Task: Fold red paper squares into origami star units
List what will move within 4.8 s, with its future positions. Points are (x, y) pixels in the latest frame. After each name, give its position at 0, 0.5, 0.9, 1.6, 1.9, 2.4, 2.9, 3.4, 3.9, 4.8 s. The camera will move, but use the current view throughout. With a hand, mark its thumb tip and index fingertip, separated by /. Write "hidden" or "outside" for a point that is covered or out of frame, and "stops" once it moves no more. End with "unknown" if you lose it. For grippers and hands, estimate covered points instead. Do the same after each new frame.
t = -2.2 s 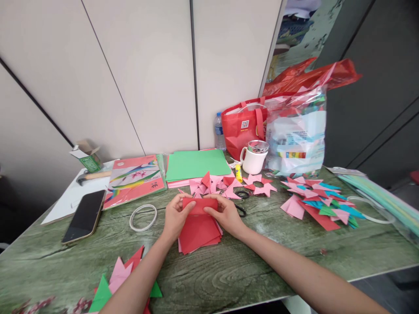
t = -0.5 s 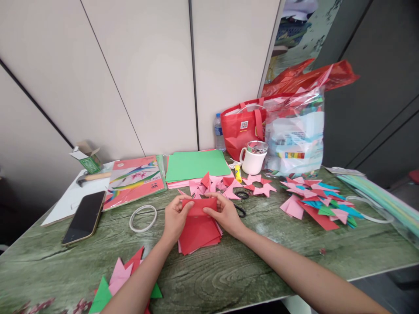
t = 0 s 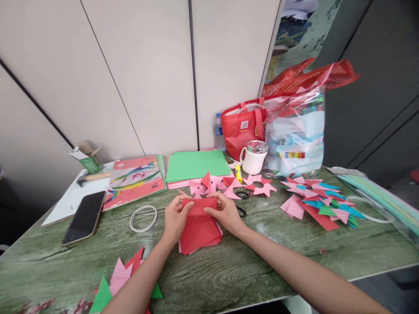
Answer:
left hand: (194, 203)/(191, 200) (194, 203)/(191, 200) (197, 205)/(193, 202) (196, 204)/(194, 202) (195, 203)/(194, 200) (196, 203)/(194, 203) (197, 204)/(195, 200) (202, 210)/(200, 206) (198, 205)/(199, 202) (201, 208)/(196, 194)
right hand: (204, 210)/(208, 199) (204, 211)/(207, 199) (207, 204)/(207, 202) (207, 205)/(205, 202) (206, 205)/(205, 202) (206, 205)/(206, 203) (206, 205)/(205, 208) (209, 201)/(208, 205) (210, 200)/(209, 204) (202, 212)/(209, 187)

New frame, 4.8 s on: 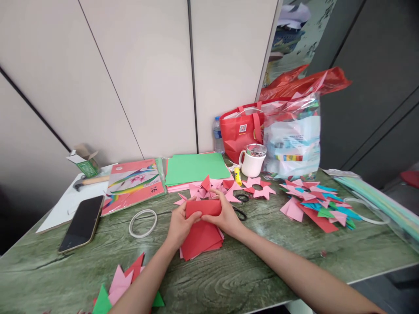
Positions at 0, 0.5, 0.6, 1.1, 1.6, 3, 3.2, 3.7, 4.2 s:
red paper square: (203, 208) (202, 204) (202, 207) (201, 206) (201, 207) (200, 206) (200, 206) (206, 194) (197, 203)
left hand: (202, 212)/(197, 198) (202, 213)/(199, 206) (201, 212)/(199, 207) (201, 214)/(198, 196) (201, 213)/(199, 200) (200, 213)/(191, 191) (197, 212)/(188, 189) (192, 201)/(185, 191) (197, 205)/(187, 188)
right hand: (203, 217)/(209, 190) (204, 216)/(206, 199) (205, 213)/(208, 200) (205, 213)/(208, 204) (204, 216)/(209, 204) (206, 212)/(209, 202) (206, 212)/(209, 202) (210, 203)/(212, 199) (204, 212)/(199, 199)

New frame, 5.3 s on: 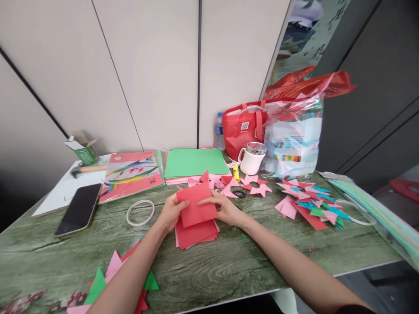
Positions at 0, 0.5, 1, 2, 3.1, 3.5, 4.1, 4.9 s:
left hand: (193, 201)/(192, 194) (194, 210)/(200, 189) (196, 202)/(198, 197) (195, 199)/(195, 193) (195, 199)/(193, 193) (198, 201)/(199, 196) (198, 201)/(197, 197) (205, 207)/(203, 203)
right hand: (205, 211)/(198, 204) (206, 199)/(210, 183) (205, 200)/(203, 195) (204, 200)/(204, 196) (204, 201)/(208, 198) (203, 203)/(203, 201) (202, 200)/(203, 202) (207, 198)/(207, 200)

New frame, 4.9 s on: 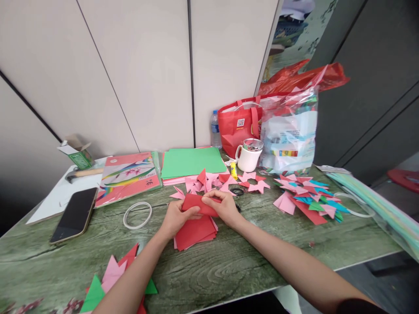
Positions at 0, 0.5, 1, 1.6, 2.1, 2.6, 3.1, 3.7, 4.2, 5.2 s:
red paper square: (198, 205) (202, 203) (202, 205) (203, 200) (202, 199) (199, 197) (198, 198) (200, 201) (198, 201) (199, 196)
left hand: (201, 208)/(200, 205) (199, 205)/(202, 207) (200, 209)/(202, 193) (195, 205)/(199, 197) (194, 204)/(196, 195) (192, 201)/(193, 192) (190, 201)/(190, 191) (196, 205)/(197, 194) (194, 204)/(194, 191) (201, 213)/(185, 181)
right hand: (204, 199)/(204, 201) (205, 198)/(206, 199) (204, 199)/(205, 201) (202, 210)/(202, 194) (202, 206)/(206, 200) (202, 207)/(200, 196) (204, 204)/(205, 198) (199, 212)/(203, 199) (201, 208)/(201, 200) (203, 197)/(204, 187)

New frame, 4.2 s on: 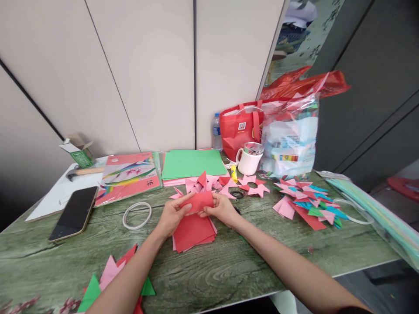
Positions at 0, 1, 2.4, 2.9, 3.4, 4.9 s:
red paper square: (198, 202) (199, 198) (197, 193) (194, 192) (196, 194) (199, 197)
left hand: (194, 205)/(194, 193) (201, 215)/(186, 182) (200, 215)/(200, 204) (191, 201)/(187, 188) (194, 202)/(177, 182) (197, 204)/(196, 197)
right hand: (201, 210)/(201, 201) (204, 199)/(205, 188) (205, 202)/(204, 193) (202, 207)/(200, 198) (198, 209)/(203, 202) (200, 210)/(203, 200)

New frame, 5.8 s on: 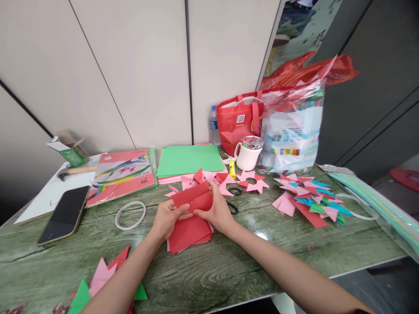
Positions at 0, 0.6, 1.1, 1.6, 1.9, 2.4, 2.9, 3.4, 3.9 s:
red paper square: (192, 199) (194, 200) (191, 197) (191, 192) (190, 198) (187, 196) (188, 199) (190, 192) (192, 190)
left hand: (191, 205)/(191, 201) (192, 206)/(191, 206) (189, 204)/(186, 201) (189, 202)/(190, 197) (186, 199)/(176, 186) (183, 199)/(183, 191) (183, 203)/(184, 191) (186, 203)/(186, 190) (192, 208)/(189, 190)
right hand: (196, 209)/(205, 181) (199, 211)/(203, 180) (196, 213)/(198, 194) (193, 211)/(199, 196) (201, 199)/(208, 199) (193, 212)/(189, 201) (187, 222)/(186, 212) (193, 204)/(198, 203) (195, 202)/(201, 200)

